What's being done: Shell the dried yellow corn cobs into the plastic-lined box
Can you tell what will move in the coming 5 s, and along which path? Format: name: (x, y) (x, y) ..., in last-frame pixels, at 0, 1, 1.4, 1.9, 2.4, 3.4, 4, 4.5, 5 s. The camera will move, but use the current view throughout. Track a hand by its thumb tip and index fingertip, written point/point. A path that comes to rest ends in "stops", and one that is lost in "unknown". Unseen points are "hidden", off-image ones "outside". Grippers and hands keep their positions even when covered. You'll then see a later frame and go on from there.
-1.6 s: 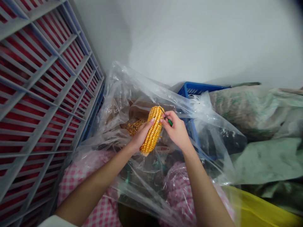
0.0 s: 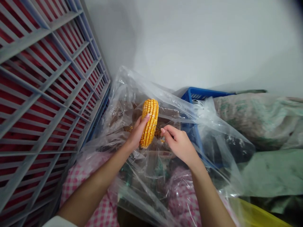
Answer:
small green-handled screwdriver: (161, 131) (156, 132) (156, 129) (156, 129) (164, 125) (162, 126) hidden hidden hidden
left hand: (149, 116)/(152, 116) (151, 121)/(149, 124) (147, 117)/(150, 119) (153, 120)/(148, 118) (146, 114)/(156, 118) stops
right hand: (162, 131)/(163, 139) (156, 132)/(154, 139) (157, 129)/(156, 135) (157, 130)/(156, 133) (158, 125)/(161, 124) (155, 122)/(160, 119) (154, 120)/(158, 117) (155, 120)/(155, 117) unknown

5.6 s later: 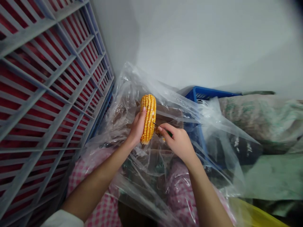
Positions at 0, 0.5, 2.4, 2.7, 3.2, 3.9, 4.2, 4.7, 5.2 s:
dried yellow corn cob: (148, 119) (154, 121) (147, 123) (145, 122) (148, 119) (151, 120) (150, 121) (143, 119) (145, 118)
small green-handled screwdriver: (161, 129) (162, 133) (157, 130) (155, 126) (164, 131) (164, 133) (160, 134) (152, 133) (161, 132)
left hand: (144, 110)/(151, 110) (153, 115)/(154, 119) (141, 114)/(147, 117) (138, 114)/(149, 116) (141, 110)/(148, 112) (145, 111)/(151, 114) (145, 112)/(149, 116) (135, 111)/(148, 113) (138, 108)/(146, 110)
right hand: (161, 129)/(157, 130) (164, 133)/(161, 138) (158, 130)/(154, 140) (156, 125)/(155, 137) (166, 125)/(172, 140) (168, 127)/(175, 142) (162, 128)/(168, 142) (152, 133)/(151, 144) (165, 125)/(170, 141)

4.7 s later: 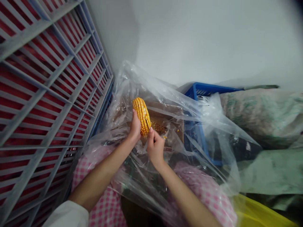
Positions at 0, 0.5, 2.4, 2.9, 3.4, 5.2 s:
small green-handled screwdriver: (151, 130) (160, 128) (160, 129) (153, 131) (157, 129) (157, 134)
left hand: (134, 109)/(147, 111) (137, 106)/(146, 108) (140, 107)/(150, 111) (134, 108)/(146, 110) (133, 107)/(146, 108) (140, 109)/(146, 110)
right hand: (151, 130)/(150, 141) (163, 122)/(169, 137) (163, 128)/(171, 143) (149, 137)/(153, 145) (159, 125)/(165, 135) (157, 128)/(163, 141)

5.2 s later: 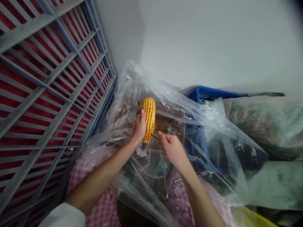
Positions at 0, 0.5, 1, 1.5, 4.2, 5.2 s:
small green-handled screwdriver: (158, 139) (152, 137) (157, 132) (157, 134) (154, 128) (158, 125)
right hand: (158, 132)/(164, 146) (155, 133)/(155, 146) (157, 132)/(159, 143) (159, 131)/(166, 146) (155, 132)/(157, 146) (158, 129)/(158, 142)

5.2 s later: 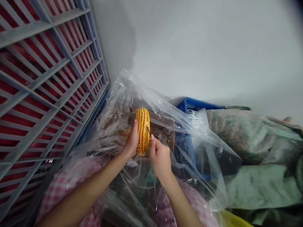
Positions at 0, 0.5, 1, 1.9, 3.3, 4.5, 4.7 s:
dried yellow corn cob: (143, 130) (145, 132) (144, 132) (146, 130) (138, 126) stops
small green-handled screwdriver: (151, 134) (152, 133) (160, 130) (162, 134) (153, 150) (151, 143) (152, 143)
right hand: (151, 138)/(150, 151) (151, 138)/(149, 149) (163, 132)/(159, 144) (162, 129)/(159, 131) (149, 150)/(148, 153) (144, 138)/(150, 142) (145, 139)/(147, 143)

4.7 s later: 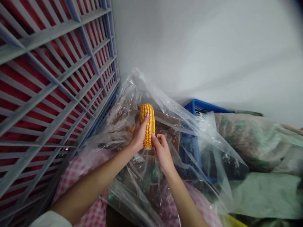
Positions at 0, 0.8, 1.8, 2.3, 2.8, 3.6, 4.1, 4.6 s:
dried yellow corn cob: (147, 125) (144, 122) (143, 120) hidden hidden (146, 125) (155, 131) (161, 137)
small green-handled screwdriver: (160, 140) hidden (157, 144) (152, 142) (157, 141) (167, 139) (171, 133) hidden
right hand: (153, 135)/(155, 140) (160, 135)/(155, 136) (153, 143)/(150, 145) (152, 139)/(147, 141) (160, 136)/(155, 143) (162, 138)/(159, 135) (173, 128)/(170, 125) (186, 126)/(179, 123)

